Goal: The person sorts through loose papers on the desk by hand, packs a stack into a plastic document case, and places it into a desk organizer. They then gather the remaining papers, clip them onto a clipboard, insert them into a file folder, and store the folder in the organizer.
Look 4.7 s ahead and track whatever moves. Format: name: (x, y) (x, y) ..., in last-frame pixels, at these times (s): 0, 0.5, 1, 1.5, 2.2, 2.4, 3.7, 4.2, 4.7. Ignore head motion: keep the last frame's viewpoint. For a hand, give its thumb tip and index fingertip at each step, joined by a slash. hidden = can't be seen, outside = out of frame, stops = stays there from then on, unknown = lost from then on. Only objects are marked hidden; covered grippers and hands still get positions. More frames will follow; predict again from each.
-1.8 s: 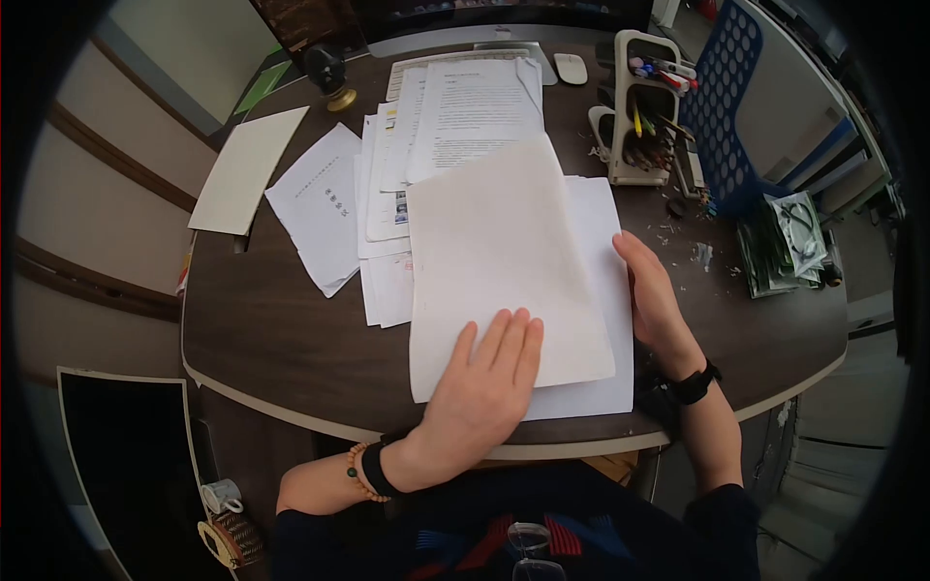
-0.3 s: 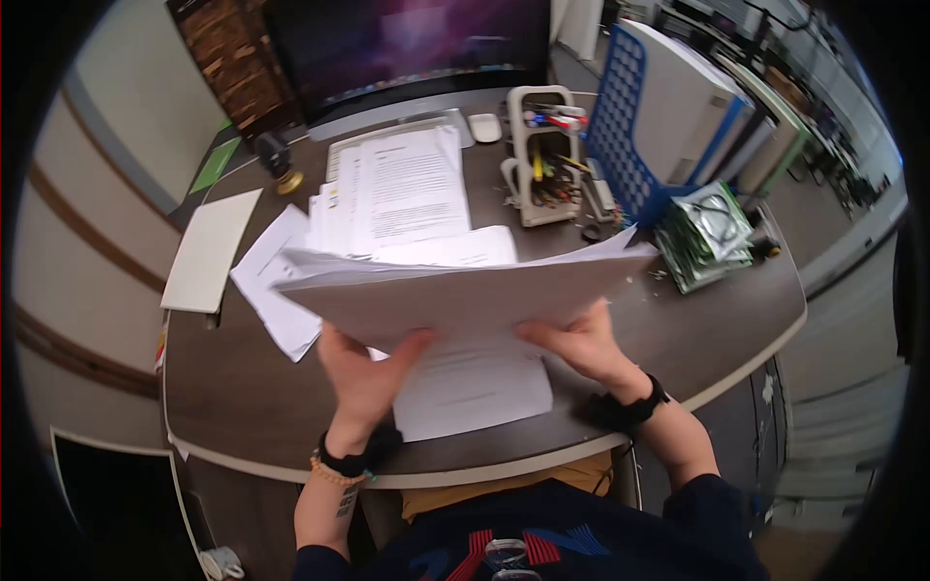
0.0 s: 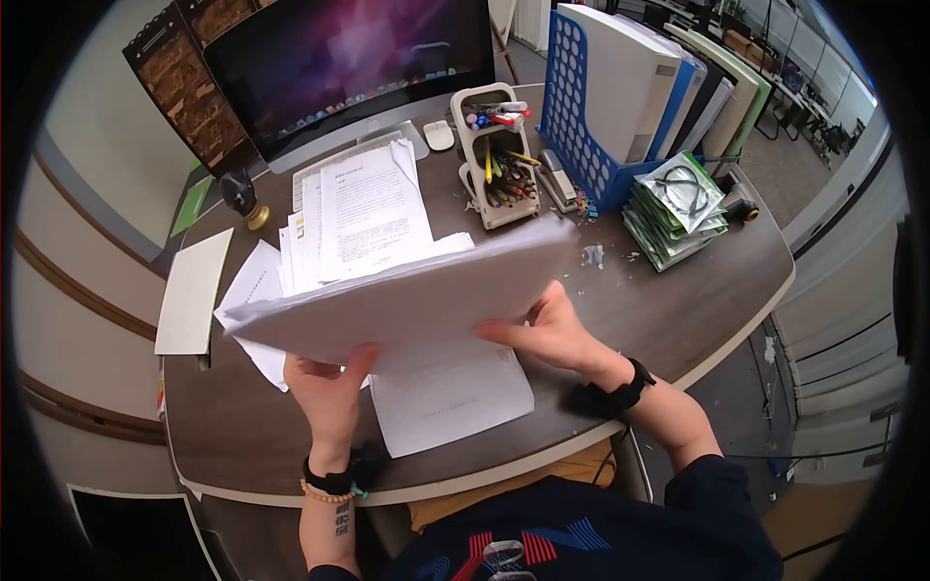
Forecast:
stack of blank white papers: (414, 301) (419, 302) (681, 91) (652, 48) (602, 56) (619, 61) (448, 258) (469, 275) (511, 276)
left hand: (383, 350)/(355, 327) (403, 362)/(380, 327) (420, 406)/(410, 380) (419, 428)/(406, 397) (414, 433)/(402, 406) (410, 434)/(398, 406) (456, 428)/(453, 390) (448, 474)/(436, 419) (445, 419)/(444, 384)
right hand: (482, 336)/(475, 315) (503, 327)/(489, 308) (728, 87)/(725, 89) (692, 29)/(700, 44) (636, 9)/(631, 9) (657, 6)/outside (604, 261)/(594, 242) (659, 272)/(648, 226) (598, 292)/(591, 261)

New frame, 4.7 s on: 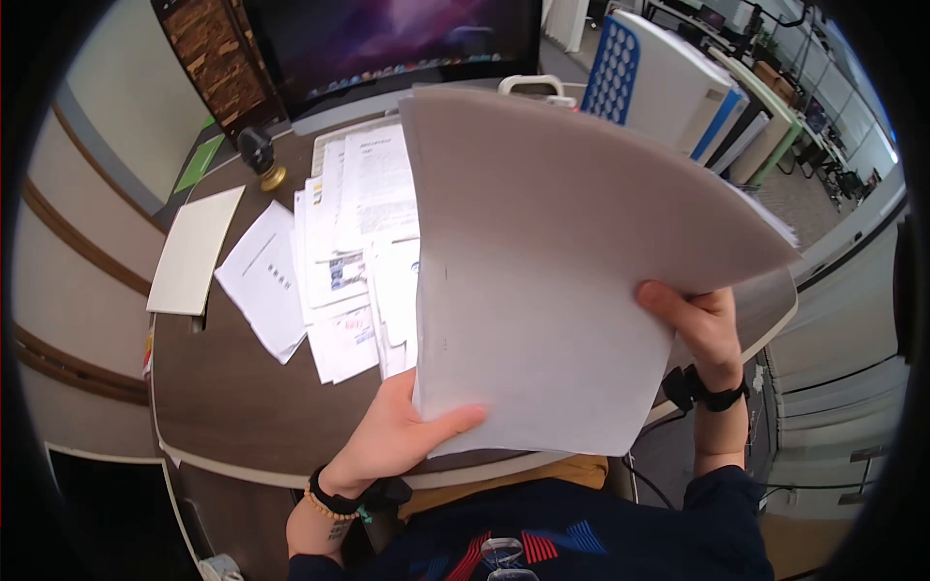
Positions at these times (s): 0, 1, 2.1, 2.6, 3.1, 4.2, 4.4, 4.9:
stack of blank white papers: (567, 269) (696, 79) (806, 162) (749, 111) (717, 68) (726, 62) stops
left hand: (479, 410)/(477, 373) (430, 399)/(426, 404) (453, 395)/(446, 401) (464, 399)/(457, 407) (450, 407)/(445, 412) stops
right hand: (649, 296)/(646, 265) (734, 48)/(734, 49) (850, 156)/(851, 164) (778, 96)/(778, 92) (722, 96)/(715, 92) (683, 131)/(672, 127) stops

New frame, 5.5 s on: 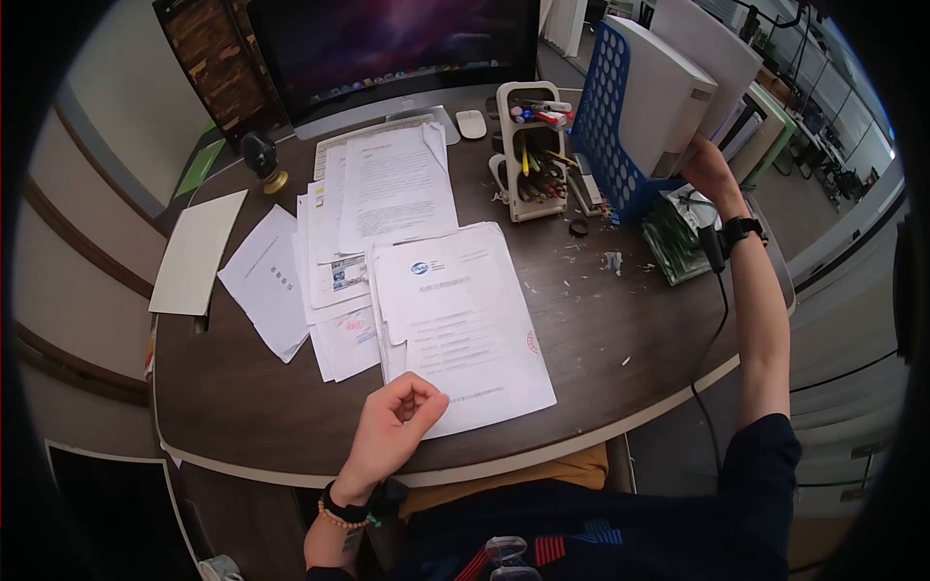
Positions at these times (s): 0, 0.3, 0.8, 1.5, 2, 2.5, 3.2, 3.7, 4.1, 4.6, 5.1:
stack of blank white papers: (718, 61) (723, 58) (717, 56) (684, 39) (685, 38) (688, 50) hidden hidden hidden hidden hidden
green packet with black cable: (695, 214) (695, 214) (695, 214) (695, 214) (695, 214) (695, 214) (695, 214) (695, 214) (695, 214) (695, 214) (718, 310)
right hand: (684, 133)/(666, 123) (686, 133)/(671, 130) (704, 140)/(697, 132) (686, 130)/(678, 123) (681, 139)/(674, 135) (674, 146)/(674, 148) (639, 304)/(622, 279) (545, 510)/(518, 521) (523, 324)/(540, 286) (515, 343)/(518, 306) (727, 300)/(754, 277)

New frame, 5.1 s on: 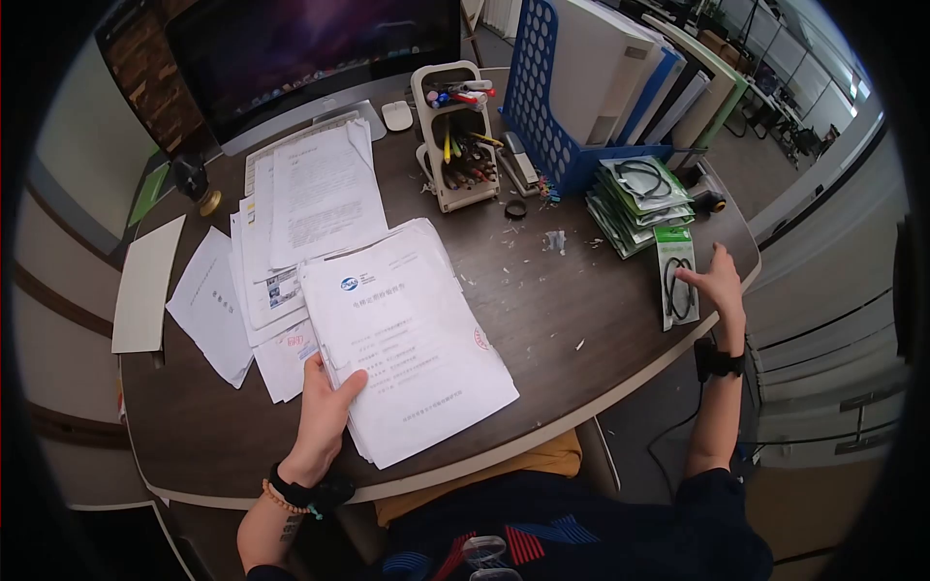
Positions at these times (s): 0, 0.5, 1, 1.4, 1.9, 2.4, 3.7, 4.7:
thick document stack with blue logo cover: (407, 341) (407, 340) (406, 339) (418, 341) (384, 318) (452, 223) (447, 244) (396, 251)
green packet with black cable: (677, 279) (680, 270) (647, 175) stops
printed text document: (325, 189) (325, 189) (325, 189) (325, 189) (325, 189) (322, 191) (325, 276) (364, 162)
left hand: (360, 373)/(339, 353) (364, 375)/(351, 350) (359, 375)/(346, 350) (379, 363)/(367, 329) (337, 337)/(321, 307) (298, 242)/(264, 237) (268, 308)/(257, 318) (226, 216)/(235, 211)
right hand: (686, 269)/(714, 242) (701, 257)/(694, 244) (684, 182)/(679, 182) (542, 266)/(535, 243) (401, 304)/(392, 288) (460, 241)/(438, 230) (475, 229)/(450, 220) (462, 257)/(449, 231)

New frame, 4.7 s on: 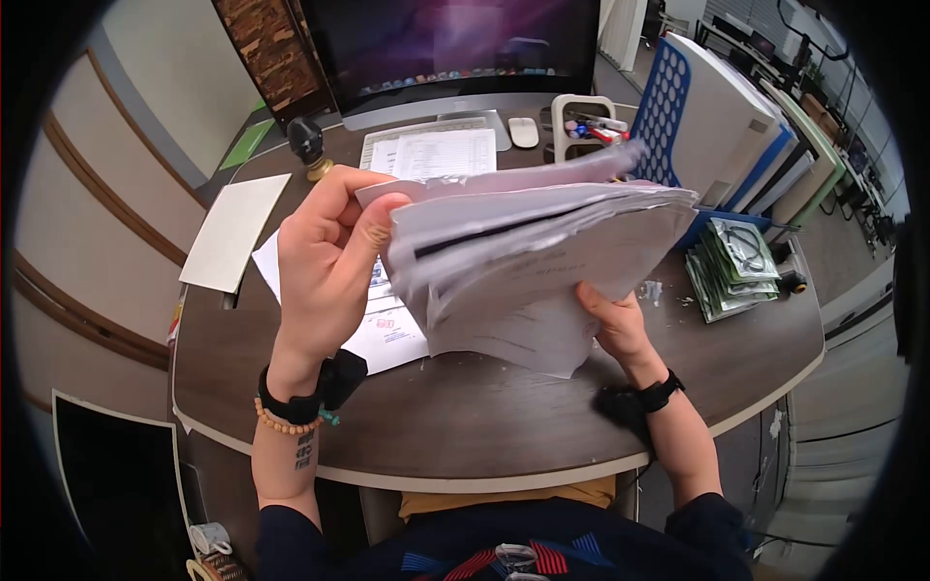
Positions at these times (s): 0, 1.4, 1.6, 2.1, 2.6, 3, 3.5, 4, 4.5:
thick document stack with blue logo cover: (523, 269) (506, 294) (506, 291) (653, 223) (667, 250) (666, 239) (512, 292) hidden hidden
printed table form with red OK mark: (443, 154) (443, 154) (443, 154) (443, 154) (440, 189) (449, 249) (419, 306) (452, 280) (439, 275)
left hand: (388, 196)/(392, 192) (443, 313)/(419, 279) (451, 312)/(433, 282) (510, 343)/(534, 318) (415, 228)/(383, 218) (409, 288)/(415, 283) (421, 307)/(422, 302) (390, 308)/(414, 272) (368, 341)/(384, 285)
right hand: (579, 289)/(571, 261) (545, 329)/(553, 284) (550, 329)/(551, 283) (619, 265)/(603, 244) (656, 262)/(608, 249) (658, 261)/(602, 254) (545, 304)/(538, 292) unknown

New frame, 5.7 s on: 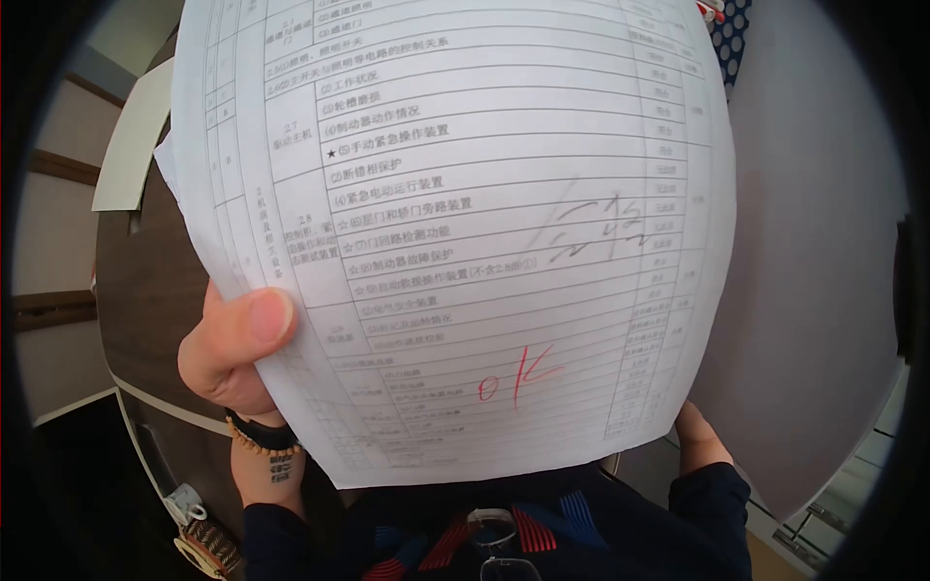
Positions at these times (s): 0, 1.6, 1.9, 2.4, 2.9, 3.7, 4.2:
thick document stack with blue logo cover: hidden (570, 257) (598, 304) (807, 200) (687, 164) (752, 198) (781, 227)
stapled script with blue handwriting: outside outside outside (381, 19) (404, 15) outside outside
left hand: (233, 314)/(295, 194) (447, 295)/(418, 229) (431, 306)/(448, 232) (315, 97)/(281, 90) (349, 56)/(333, 63) (319, 314)/(373, 217) (349, 361)/(374, 274)

